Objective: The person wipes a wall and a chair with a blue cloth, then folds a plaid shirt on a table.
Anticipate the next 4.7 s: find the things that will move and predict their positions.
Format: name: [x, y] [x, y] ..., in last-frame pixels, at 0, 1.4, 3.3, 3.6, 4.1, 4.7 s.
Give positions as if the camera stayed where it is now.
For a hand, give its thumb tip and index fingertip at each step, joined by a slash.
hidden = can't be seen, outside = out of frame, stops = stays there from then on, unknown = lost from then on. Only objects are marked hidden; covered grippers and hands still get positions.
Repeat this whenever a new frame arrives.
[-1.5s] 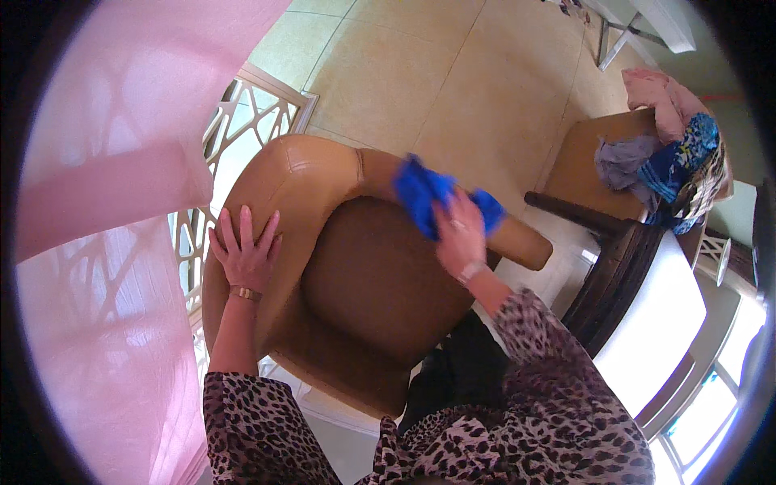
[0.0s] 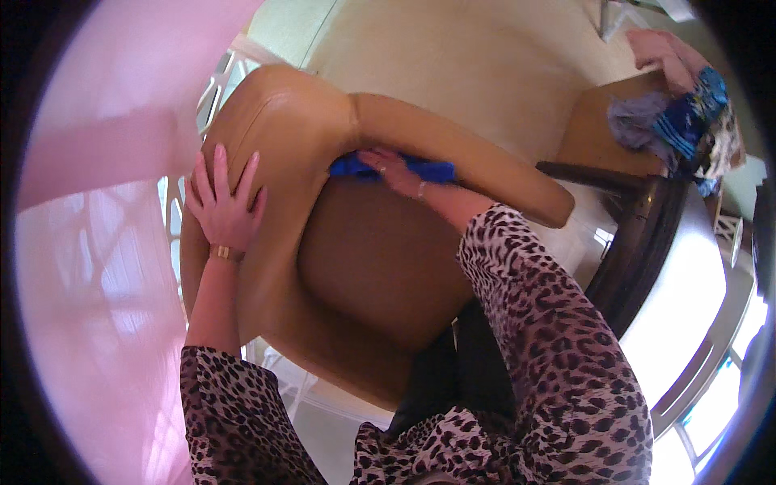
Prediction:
blue cleaning cloth: [394, 167] [465, 200] [449, 150] [365, 129] [490, 175] [532, 181]
left hand: [260, 185]/[258, 151] [260, 185]/[261, 152] [367, 113]/[344, 155] [360, 118]/[336, 165] [367, 112]/[341, 148] [362, 103]/[342, 155]
right hand: [378, 174]/[359, 161] [493, 198]/[495, 186] [452, 165]/[451, 174] [377, 144]/[372, 151] [483, 181]/[483, 186] [527, 195]/[529, 203]

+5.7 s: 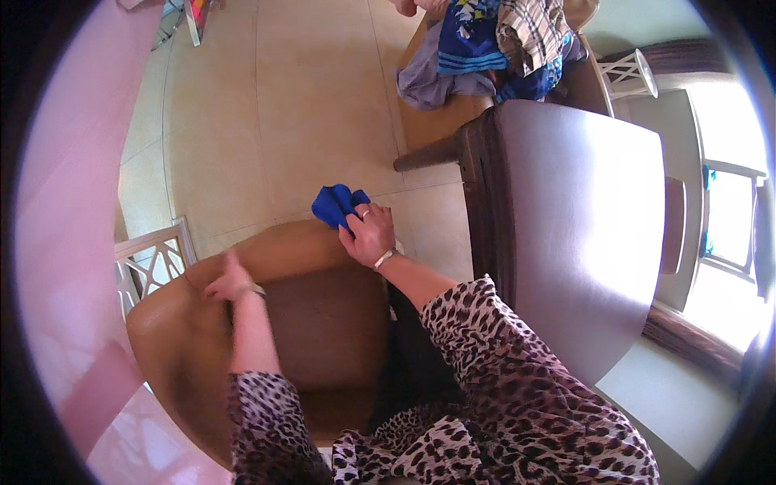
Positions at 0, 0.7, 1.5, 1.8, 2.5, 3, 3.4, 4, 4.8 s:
blue cleaning cloth: [339, 205] [441, 156] [471, 164] [469, 309] [503, 347] [484, 117] [490, 211] [454, 401] [361, 446]
tan leather armchair: [291, 333] [291, 333] [291, 333] [291, 333] [291, 333] [291, 333] [291, 333] [291, 333] [340, 410]
left hand: [235, 255]/[218, 277] [326, 220]/[319, 226] [313, 228]/[306, 231] [298, 225]/[293, 229] [304, 218]/[299, 224] [308, 215]/[300, 220] [288, 214]/[282, 219] [271, 236]/[264, 237] [336, 252]/[320, 253]
right hand: [341, 229]/[349, 228] [402, 178]/[406, 166] [450, 213]/[450, 197] [463, 341]/[462, 336] [487, 383]/[483, 375] [463, 130]/[459, 115] [465, 258]/[459, 246] [441, 429]/[438, 424] [355, 441]/[356, 444]

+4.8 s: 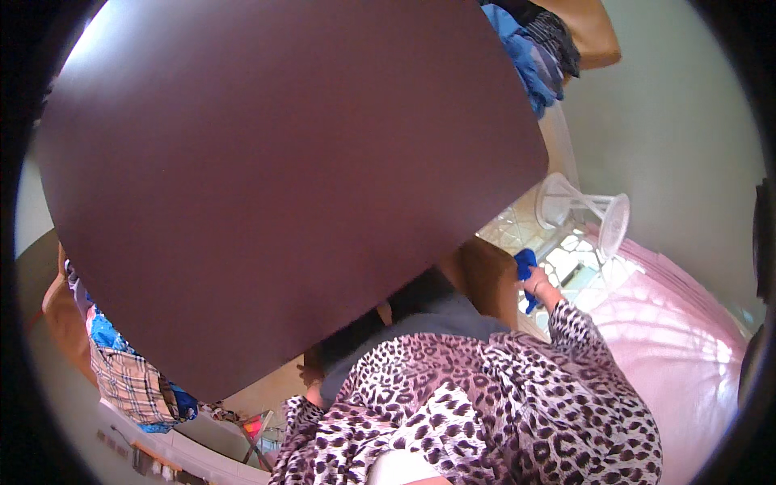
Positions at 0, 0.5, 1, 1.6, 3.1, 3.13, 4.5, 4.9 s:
blue cleaning cloth: [526, 269] [525, 279] hidden hidden [202, 285] [179, 268] [200, 183] [164, 230]
tan leather armchair: [483, 281] [504, 302] [500, 298] [308, 397] [278, 357] stops
left hand: [307, 356]/[315, 356] [304, 349]/[309, 350] [283, 335]/[282, 333] [272, 344]/[260, 339] [283, 337]/[278, 337] [283, 339]/[278, 339] [185, 232]/[173, 224] [194, 234]/[134, 223]
right hand: [512, 286]/[526, 268] [507, 282]/[525, 265] [496, 260]/[510, 248] [482, 238]/[497, 218] [248, 301]/[207, 309] [217, 281]/[179, 287] [209, 241]/[193, 216] [185, 218]/[160, 198]

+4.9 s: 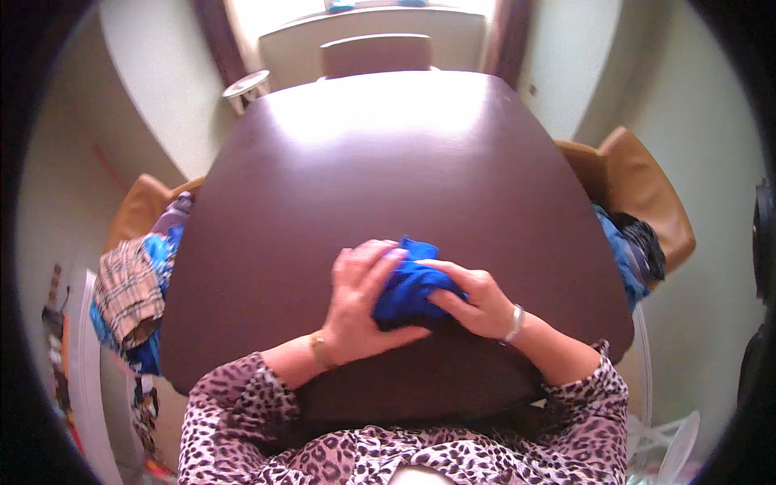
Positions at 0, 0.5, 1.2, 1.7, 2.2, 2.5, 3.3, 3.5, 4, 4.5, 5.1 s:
blue cleaning cloth: [415, 286] [346, 252] [288, 324] outside outside outside outside outside outside hidden hidden
beige plaid garment: [129, 291] [129, 291] [129, 291] [129, 291] [129, 291] [129, 291] [119, 292] [123, 273] [205, 220] [291, 249] [299, 247]
left hand: [419, 320]/[403, 250] [341, 257]/[331, 219] [267, 320]/[269, 288] outside/[172, 478] outside outside outside outside outside [292, 304]/[286, 249] [302, 286]/[313, 243]
right hand: [434, 299]/[426, 264] [420, 316]/[413, 277] [349, 304]/[325, 284] [225, 421]/[217, 424] [200, 462]/[196, 466] [238, 478]/[236, 478] [137, 333]/[120, 305] [125, 272]/[125, 257] [196, 139]/[194, 148] [367, 206]/[378, 192] [380, 226]/[380, 204]

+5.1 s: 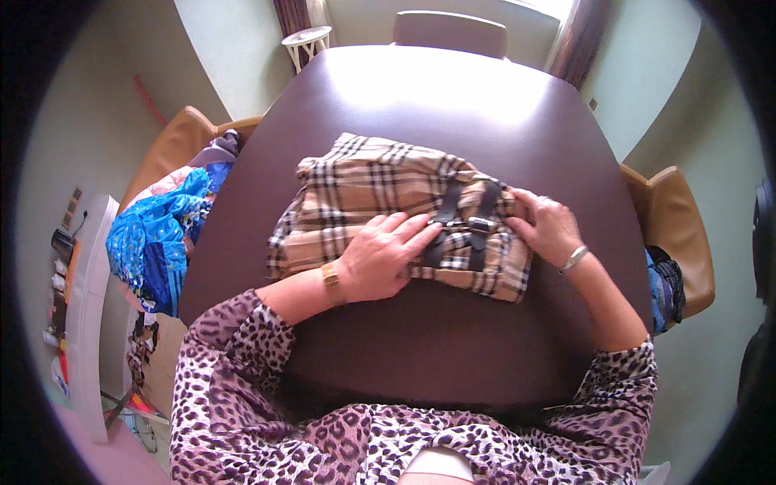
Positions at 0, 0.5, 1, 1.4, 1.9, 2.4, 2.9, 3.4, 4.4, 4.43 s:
beige plaid garment: [404, 216] [398, 203] [401, 203] [408, 201] [420, 181] [403, 221] [402, 205] [400, 223] [396, 262] [396, 264]
left hand: [404, 271]/[439, 224] [394, 186]/[413, 182] [356, 166]/[378, 159] [349, 291]/[398, 217] [324, 194]/[335, 171] [331, 171]/[333, 141] [381, 300]/[422, 230] [355, 204]/[363, 177] [314, 276]/[357, 223] [331, 258]/[364, 205]
right hand: [514, 222]/[518, 194] [444, 265]/[424, 216] [456, 249]/[432, 210] [498, 254]/[470, 197] [525, 206]/[513, 173] [527, 185]/[528, 159] [502, 252]/[476, 204] [493, 209]/[498, 192] [476, 199]/[489, 165] [478, 204]/[493, 168]

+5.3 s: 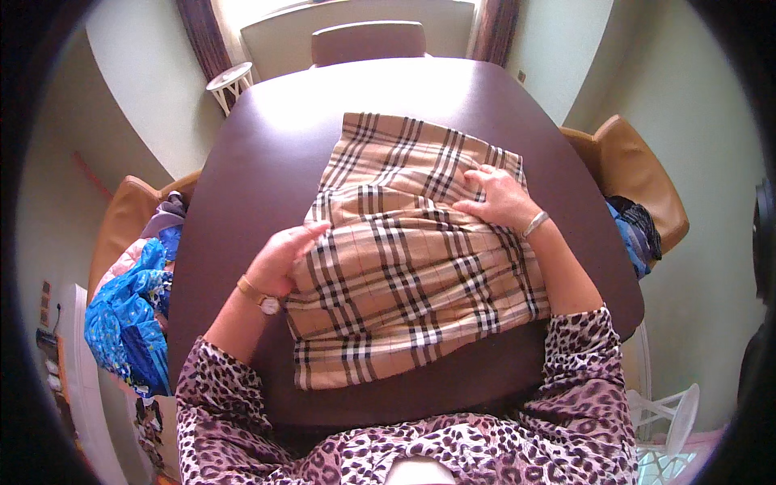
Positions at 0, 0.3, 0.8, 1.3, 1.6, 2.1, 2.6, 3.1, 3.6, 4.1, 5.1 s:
beige plaid garment: [410, 249] [402, 258] [397, 255] [405, 264] [407, 263] [411, 260] [431, 258] [441, 253] [438, 248] [436, 249] [429, 256]
left hand: [321, 227]/[330, 230] [339, 243]/[339, 221] [330, 235]/[318, 187] [381, 319]/[379, 270] [383, 316]/[389, 245] unknown
right hand: [456, 208]/[469, 176] [430, 226]/[442, 180] [412, 243]/[410, 194] [439, 211]/[446, 179] [478, 198]/[485, 179] [497, 195]/[495, 183] [496, 199]/[494, 189] [478, 191]/[467, 191] [477, 194]/[483, 215] [477, 198]/[478, 199] [502, 209]/[511, 190]

